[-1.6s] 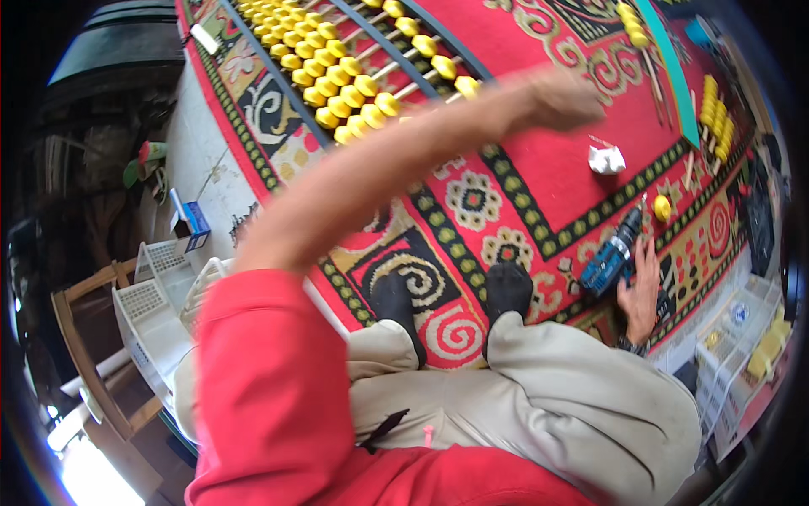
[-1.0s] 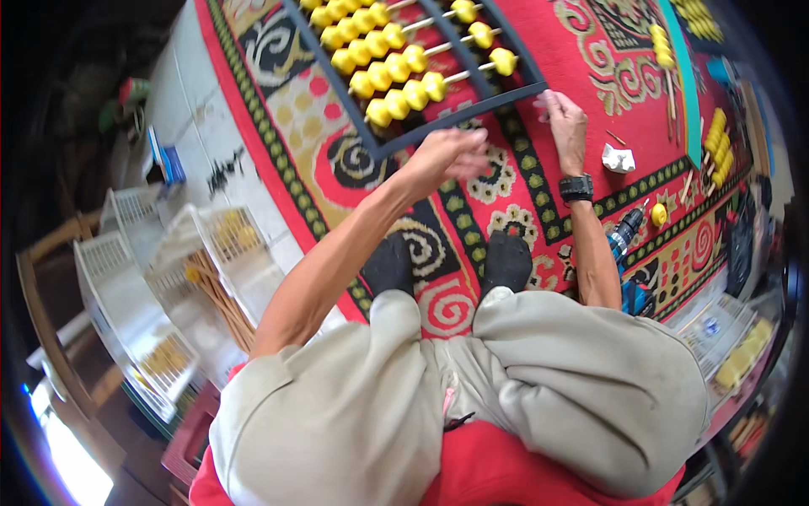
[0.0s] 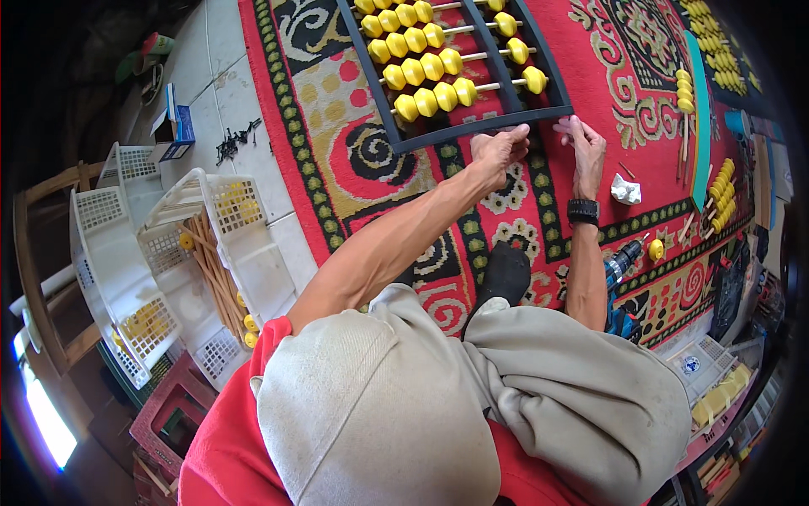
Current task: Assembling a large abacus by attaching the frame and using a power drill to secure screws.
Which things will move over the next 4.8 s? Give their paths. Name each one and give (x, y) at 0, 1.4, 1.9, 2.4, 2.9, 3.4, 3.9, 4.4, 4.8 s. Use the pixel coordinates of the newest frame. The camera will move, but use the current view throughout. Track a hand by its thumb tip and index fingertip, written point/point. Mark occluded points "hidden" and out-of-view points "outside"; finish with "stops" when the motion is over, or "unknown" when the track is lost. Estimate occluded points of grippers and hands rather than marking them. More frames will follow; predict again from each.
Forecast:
black wooden end board: (483, 125) (482, 123) (481, 129) (487, 138) (498, 180) (491, 179) (491, 178) (488, 176) (493, 194)
left hand: (524, 127)/(519, 131) (417, 168)/(409, 172) (404, 158)/(408, 161) (411, 170)/(415, 169) (436, 232)/(419, 214) (413, 197)/(410, 212) (411, 195)/(409, 210) (398, 195)/(400, 210) (400, 151)/(387, 119)
right hand: (571, 117)/(561, 118) (585, 115)/(573, 113) (574, 113)/(570, 109) (575, 131)/(576, 121) (580, 178)/(585, 171) (548, 171)/(577, 145) (572, 169)/(581, 158) (573, 160)/(581, 148) (545, 110)/(559, 76)

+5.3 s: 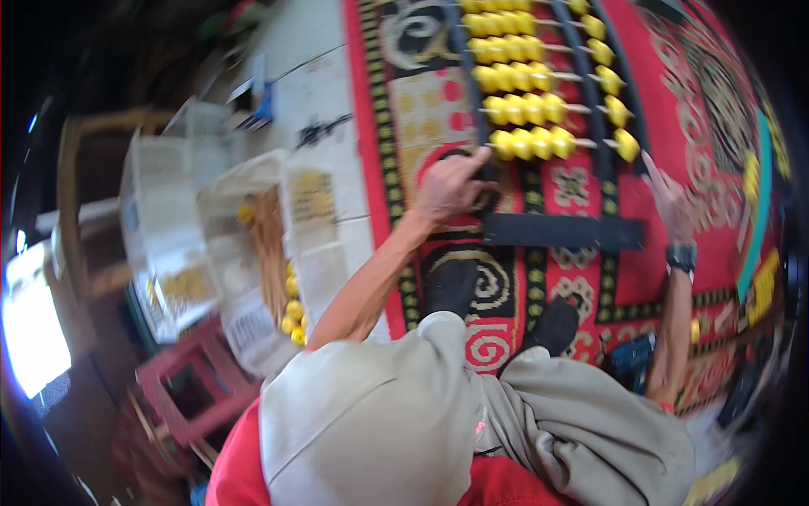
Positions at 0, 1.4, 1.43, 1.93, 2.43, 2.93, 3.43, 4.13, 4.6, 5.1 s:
white tissue-wrapped glue bottle: hidden (572, 217) (574, 219) (584, 238) (626, 201) (620, 187) (620, 188) (613, 185) stops
left hand: (479, 184)/(477, 149) (567, 236)/(573, 221) (568, 233)/(572, 221) (564, 247)/(571, 229) (461, 169)/(460, 155) (420, 165)/(424, 158) stops
right hand: (644, 173)/(646, 145) (587, 239)/(602, 219) (591, 240)/(605, 217) (588, 236)/(612, 222) (624, 193)/(629, 189) (632, 180)/(627, 177) (634, 182)/(628, 177) (626, 178)/(620, 175) stops

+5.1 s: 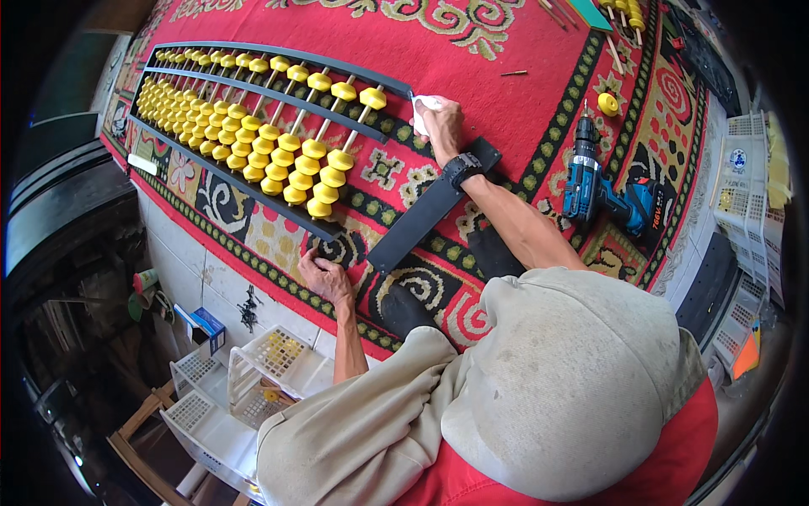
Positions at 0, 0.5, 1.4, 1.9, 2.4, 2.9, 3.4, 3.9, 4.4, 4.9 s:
white tissue-wrapped glue bottle: (425, 113) (430, 132) (400, 157) (400, 156) (401, 157) (399, 158) (400, 158) (413, 153) (409, 191) (362, 239)
right hand: (419, 101)/(418, 108) (414, 124)/(416, 119) (389, 147)/(390, 147) (391, 142)/(390, 145) (392, 143)/(392, 147) (392, 143)/(391, 146) (394, 145)/(394, 151) (406, 136)/(405, 139) (397, 187)/(398, 174) (353, 234)/(356, 227)

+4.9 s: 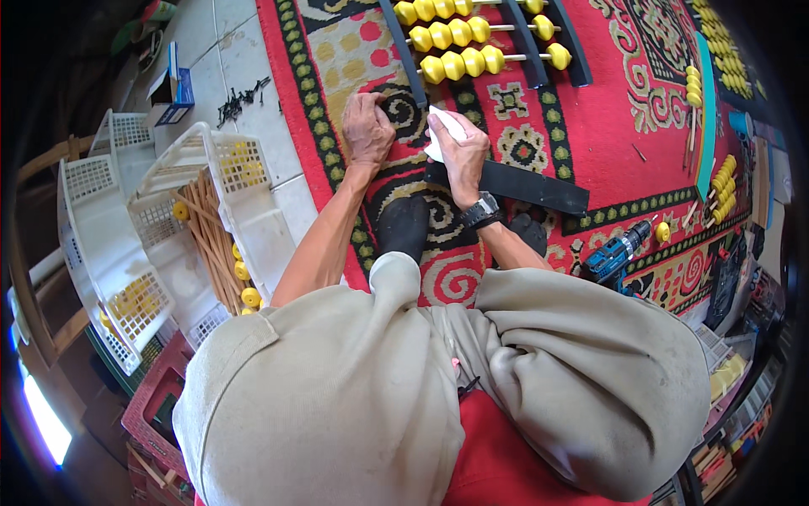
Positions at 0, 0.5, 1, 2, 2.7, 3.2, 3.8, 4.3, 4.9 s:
black wooden end board: (508, 181) (508, 181) (508, 181) (508, 181) (512, 181) (520, 180) (519, 132) (515, 114) (518, 110)
white tissue-wrapped glue bottle: (442, 130) (439, 131) (440, 131) (448, 130) (645, 162) stops
right hand: (430, 119)/(433, 116) (429, 115)/(431, 114) (429, 114)/(431, 113) (439, 115)/(437, 116) (622, 190)/(639, 181) (585, 202)/(597, 187) (583, 137)/(590, 125) (586, 120)/(590, 107) (589, 115)/(591, 106)

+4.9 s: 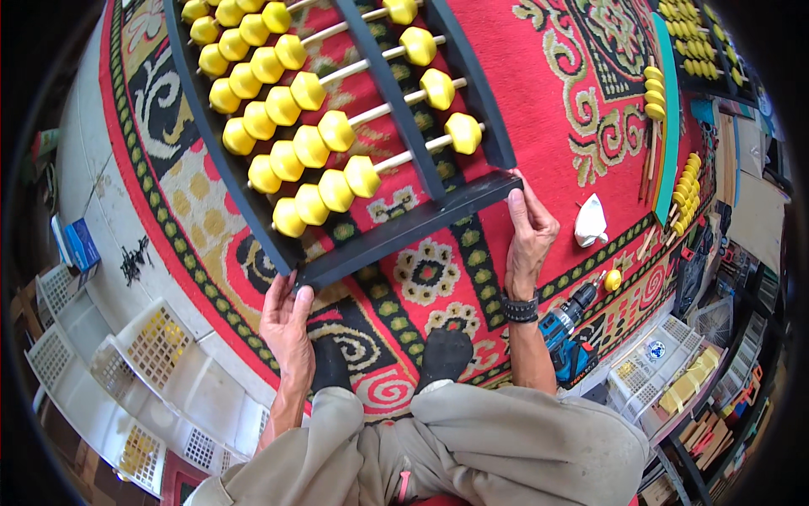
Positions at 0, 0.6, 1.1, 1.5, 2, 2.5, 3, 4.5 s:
black wooden end board: (412, 228) (409, 225) (413, 220) (402, 222) (396, 218) (393, 206) (393, 206) (359, 192)
blue cordless drill: (562, 331) (562, 331) (562, 331) (562, 331) (562, 331) (562, 331) (549, 327) (507, 289)
left hand: (305, 292)/(284, 271) (299, 293)/(281, 270) (297, 287)/(285, 267) (303, 277)/(292, 259) (287, 278)/(287, 269) (261, 246)/(254, 231) (492, 198)/(540, 164) (473, 160)/(514, 118)
right hand: (514, 191)/(519, 171) (508, 192)/(516, 173) (512, 188)/(522, 166) (522, 177)/(526, 160) (500, 174)/(509, 154) (501, 183)/(522, 155) (552, 344)/(587, 319) (507, 303)/(479, 270)

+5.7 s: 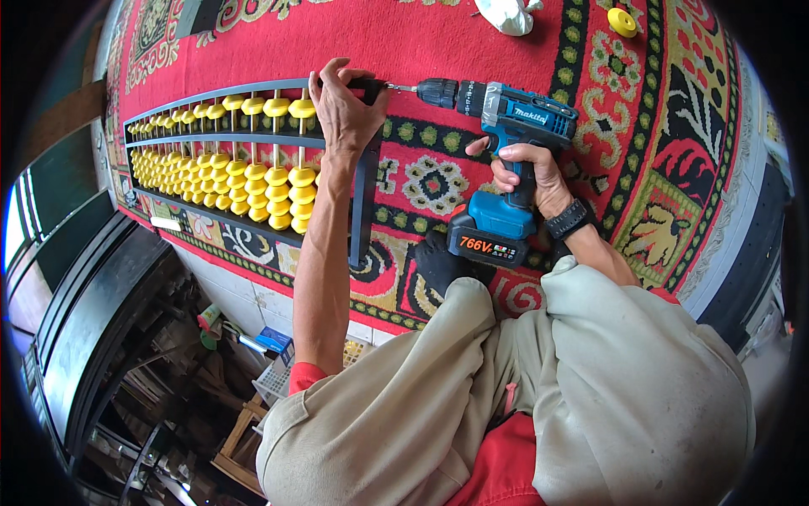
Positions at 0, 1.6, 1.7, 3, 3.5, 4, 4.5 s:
black wooden end board: (364, 183) (364, 181) (363, 182) (369, 179) (375, 166) stops
left hand: (387, 89)/(347, 59) (387, 86)/(354, 57) (387, 86)/(355, 58) (382, 92)/(364, 50) (362, 90)/(382, 74) stops
right hand: (507, 151)/(474, 152) (501, 145)/(480, 144) (501, 144)/(479, 143) (503, 146)/(473, 133) (503, 143)/(478, 132) (504, 145)/(488, 146) (501, 145)/(475, 144)

